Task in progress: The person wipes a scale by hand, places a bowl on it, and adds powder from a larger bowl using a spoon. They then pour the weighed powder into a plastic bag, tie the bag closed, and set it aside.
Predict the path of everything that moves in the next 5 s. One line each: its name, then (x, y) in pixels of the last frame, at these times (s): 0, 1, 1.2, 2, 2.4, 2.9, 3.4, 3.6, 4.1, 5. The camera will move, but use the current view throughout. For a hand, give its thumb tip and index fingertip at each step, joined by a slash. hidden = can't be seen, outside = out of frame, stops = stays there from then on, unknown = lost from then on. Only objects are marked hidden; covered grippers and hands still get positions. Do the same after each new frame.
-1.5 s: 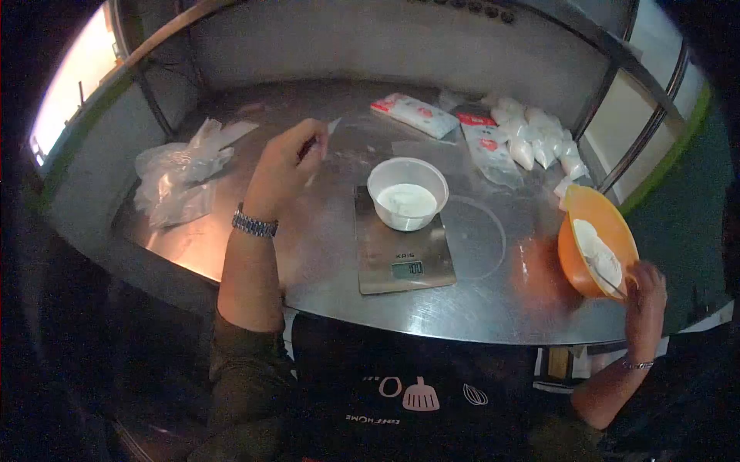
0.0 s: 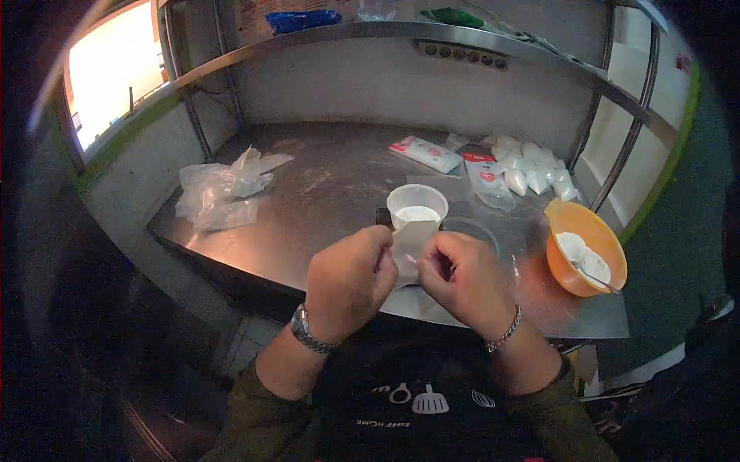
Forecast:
clear plastic bag: (410, 251) (423, 316) (435, 326) (423, 281) (381, 318) (325, 206) (346, 201) (350, 209) (377, 213) (483, 201)
small translucent plastic bowl: (416, 208) (416, 208) (416, 208) (416, 208) (416, 208) (416, 209) (428, 196) (449, 171) (457, 155) (561, 147)
left hand: (385, 252)/(383, 235) (411, 299)/(392, 300) (417, 328)/(392, 330) (405, 361)/(410, 336) (358, 320)/(364, 296) (315, 167)/(308, 175) (344, 172)/(338, 174) (357, 180)/(352, 177) (406, 188)/(404, 180) (530, 178)/(525, 167)
right hand: (422, 262)/(432, 260) (436, 295)/(461, 295) (450, 333)/(466, 324) (462, 322)/(482, 316) (427, 238)/(442, 241) (421, 230)/(438, 210) (436, 208)/(459, 202) (466, 179)/(491, 171) (479, 154)/(501, 133) (574, 145)/(589, 125)

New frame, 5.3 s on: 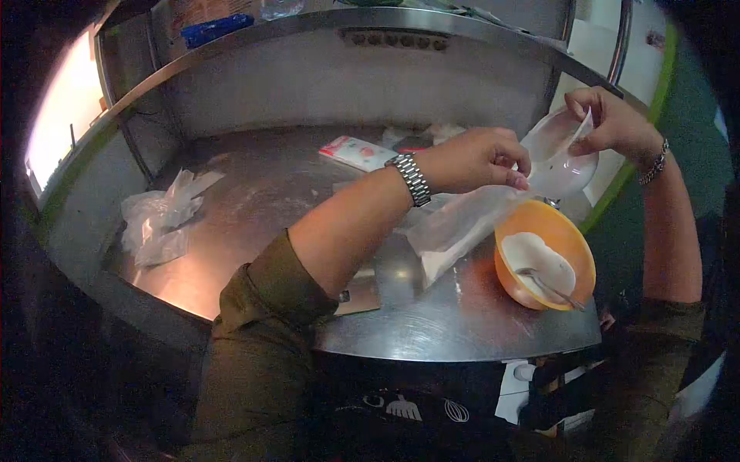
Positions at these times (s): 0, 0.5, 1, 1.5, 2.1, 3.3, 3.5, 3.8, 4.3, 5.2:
clear plastic bag: (462, 228) (476, 223) (475, 223) (493, 220) (556, 231) (550, 233) (551, 233) (549, 232) (551, 231) (551, 223)
small translucent plastic bowl: (558, 156) (562, 156) (556, 150) (577, 152) (618, 173) (614, 166) (616, 168) (616, 162) (615, 166) (619, 157)
left hand: (523, 190)/(516, 175) (525, 193)/(519, 179) (517, 190)/(511, 177) (541, 183)/(537, 170) (586, 196)/(581, 187) (586, 198)/(580, 191) (586, 199)/(581, 192) (585, 196)/(579, 190) (580, 191)/(582, 186) (581, 183)/(578, 176)
right hand: (575, 152)/(590, 121) (582, 154)/(593, 115) (571, 143)/(583, 111) (592, 145)/(604, 113) (624, 170)/(637, 138) (628, 166)/(627, 130) (618, 169)/(627, 142) (632, 167)/(622, 131) (618, 179)/(618, 149) (640, 170)/(632, 123)

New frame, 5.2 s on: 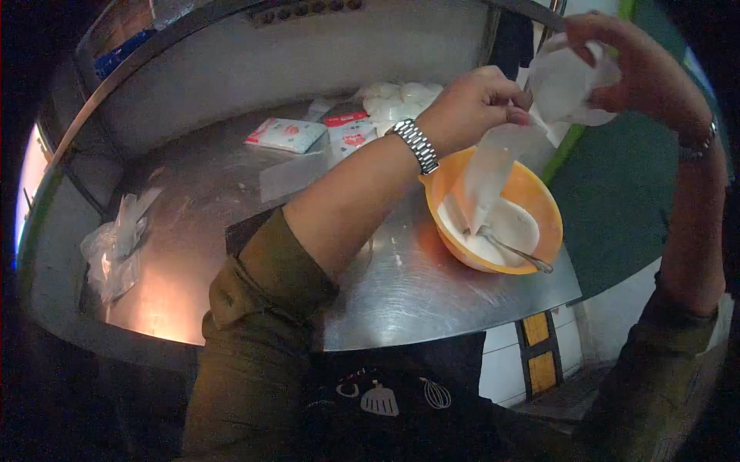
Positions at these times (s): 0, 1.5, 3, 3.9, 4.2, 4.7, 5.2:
clear plastic bag: (490, 173) (380, 90) (389, 168) (393, 181) (383, 178) (378, 160) (396, 186)
small translucent plastic bowl: (569, 81) (243, 234) stops
left hand: (522, 119)/(518, 111) outside (404, 123)/(398, 110) (389, 124)/(385, 121) (372, 114)/(368, 116) (384, 134)/(411, 153) (393, 139)/(412, 152)
right hand: (601, 96)/(580, 38) (578, 200)/(585, 187) (392, 87)/(387, 85) (380, 146)/(372, 143) (385, 140)/(374, 150) (391, 152)/(379, 143) (404, 184)/(375, 172)

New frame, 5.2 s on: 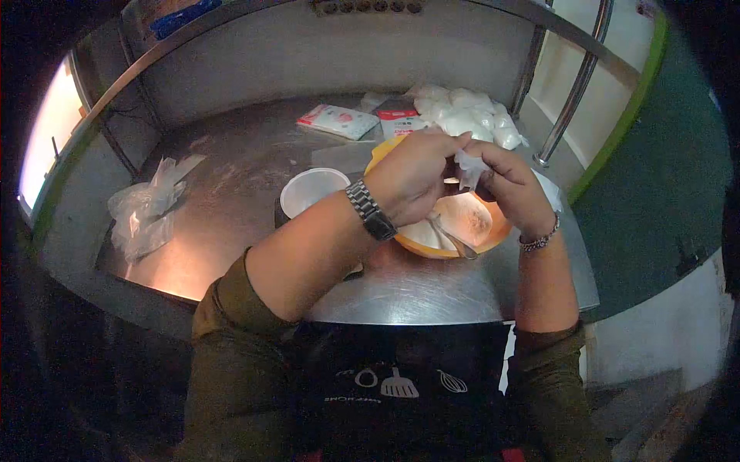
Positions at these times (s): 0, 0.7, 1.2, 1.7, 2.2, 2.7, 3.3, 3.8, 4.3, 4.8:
clear plastic bag: (467, 171) (471, 137) (461, 152) (458, 157) (452, 147) (467, 193) (479, 190) (490, 185) (489, 177) (492, 188)
left hand: (468, 132)/(481, 146) (463, 135)/(487, 166) (435, 110)/(461, 119) (456, 147)/(455, 163) (452, 147)/(440, 131) (455, 162)/(461, 148) (474, 170)/(479, 159) (491, 158)/(483, 144) (491, 152)/(486, 145) (496, 152)/(489, 136)
right hand: (476, 170)/(453, 156) (474, 111)/(462, 116) (473, 139)/(457, 140) (477, 142)/(460, 149) (466, 163)/(464, 153) (482, 165)/(482, 155) (491, 158)/(501, 142) (502, 151)/(509, 136) (503, 156)/(513, 129) (502, 158)/(515, 126)

